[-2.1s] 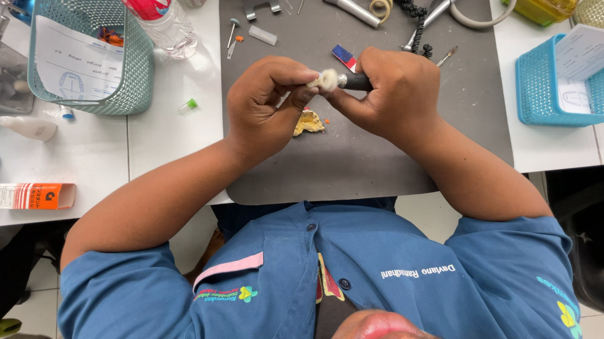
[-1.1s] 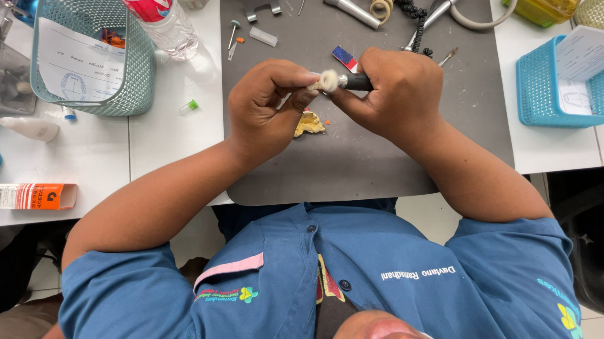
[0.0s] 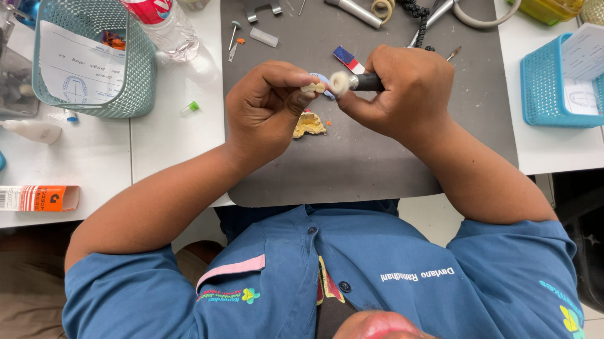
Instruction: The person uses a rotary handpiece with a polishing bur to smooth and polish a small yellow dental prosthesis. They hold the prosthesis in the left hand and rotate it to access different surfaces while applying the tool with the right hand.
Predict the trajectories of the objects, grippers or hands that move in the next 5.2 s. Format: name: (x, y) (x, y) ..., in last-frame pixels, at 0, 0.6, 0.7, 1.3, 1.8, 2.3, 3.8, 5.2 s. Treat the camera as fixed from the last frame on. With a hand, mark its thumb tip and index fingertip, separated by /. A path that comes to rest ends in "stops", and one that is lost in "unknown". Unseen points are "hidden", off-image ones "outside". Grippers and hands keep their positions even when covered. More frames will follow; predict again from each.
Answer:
black rotary handpiece with white polishing wheel: (368, 83) (362, 88) (364, 85) (361, 85) (362, 87) (358, 91) (362, 85) (361, 88)
right hand: (330, 89)/(379, 86) (327, 88)/(379, 92) (326, 86)/(378, 90) (329, 88)/(374, 91) stops

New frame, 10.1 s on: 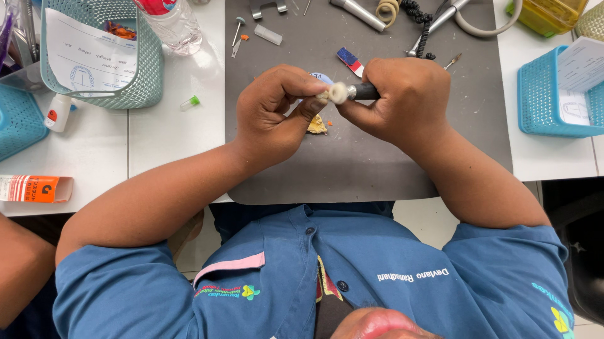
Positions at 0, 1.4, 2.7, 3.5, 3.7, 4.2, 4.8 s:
right hand: (329, 95)/(377, 96) (332, 107)/(385, 101) (330, 113)/(383, 102) stops

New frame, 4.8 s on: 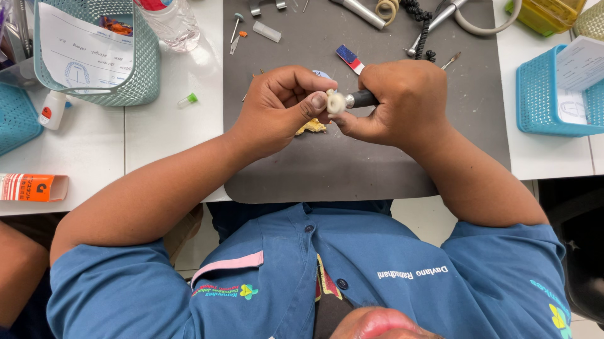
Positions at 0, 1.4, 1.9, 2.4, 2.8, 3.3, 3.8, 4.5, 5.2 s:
small pale yellow dental prosthesis: (329, 97) (330, 100) (329, 101) (330, 105) stops
left hand: (321, 99)/(331, 91) (322, 100)/(331, 91) (319, 97)/(329, 89) (320, 100)/(333, 89) (320, 99)/(326, 93) (321, 100)/(323, 95) (321, 100)/(323, 92) (323, 105)/(325, 98) (322, 107)/(321, 98)

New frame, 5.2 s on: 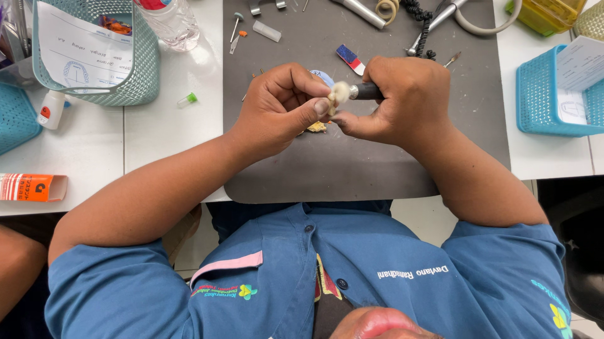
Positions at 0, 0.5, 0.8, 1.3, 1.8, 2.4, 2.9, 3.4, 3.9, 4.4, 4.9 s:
small pale yellow dental prosthesis: (332, 105) (332, 101) (331, 105) (331, 104) (329, 96) (330, 95) (331, 103) (333, 104) (333, 103) (332, 100) (327, 93)
left hand: (322, 106)/(321, 97) (322, 101)/(334, 86) (322, 100)/(331, 89) (322, 101)/(332, 91) (320, 99)/(331, 87) (320, 98)/(331, 86) (323, 98)/(334, 90) (323, 99)/(335, 88) (324, 98)/(333, 88) (323, 95)/(335, 84) (321, 94)/(331, 82)

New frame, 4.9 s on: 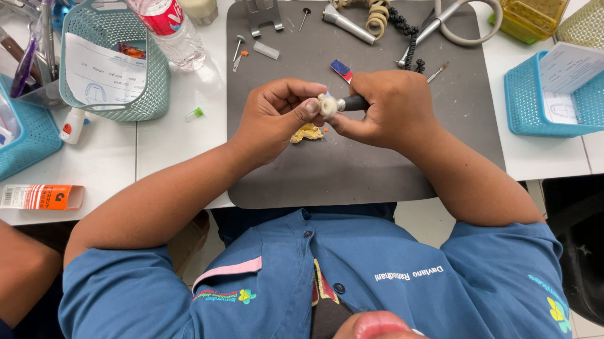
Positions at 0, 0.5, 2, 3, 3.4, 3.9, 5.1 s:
right hand: (326, 120)/(363, 103) (324, 124)/(361, 100) (320, 123)/(368, 105) (323, 126)/(362, 102) (324, 126)/(361, 102) (320, 124)/(362, 101) (328, 110)/(338, 96)

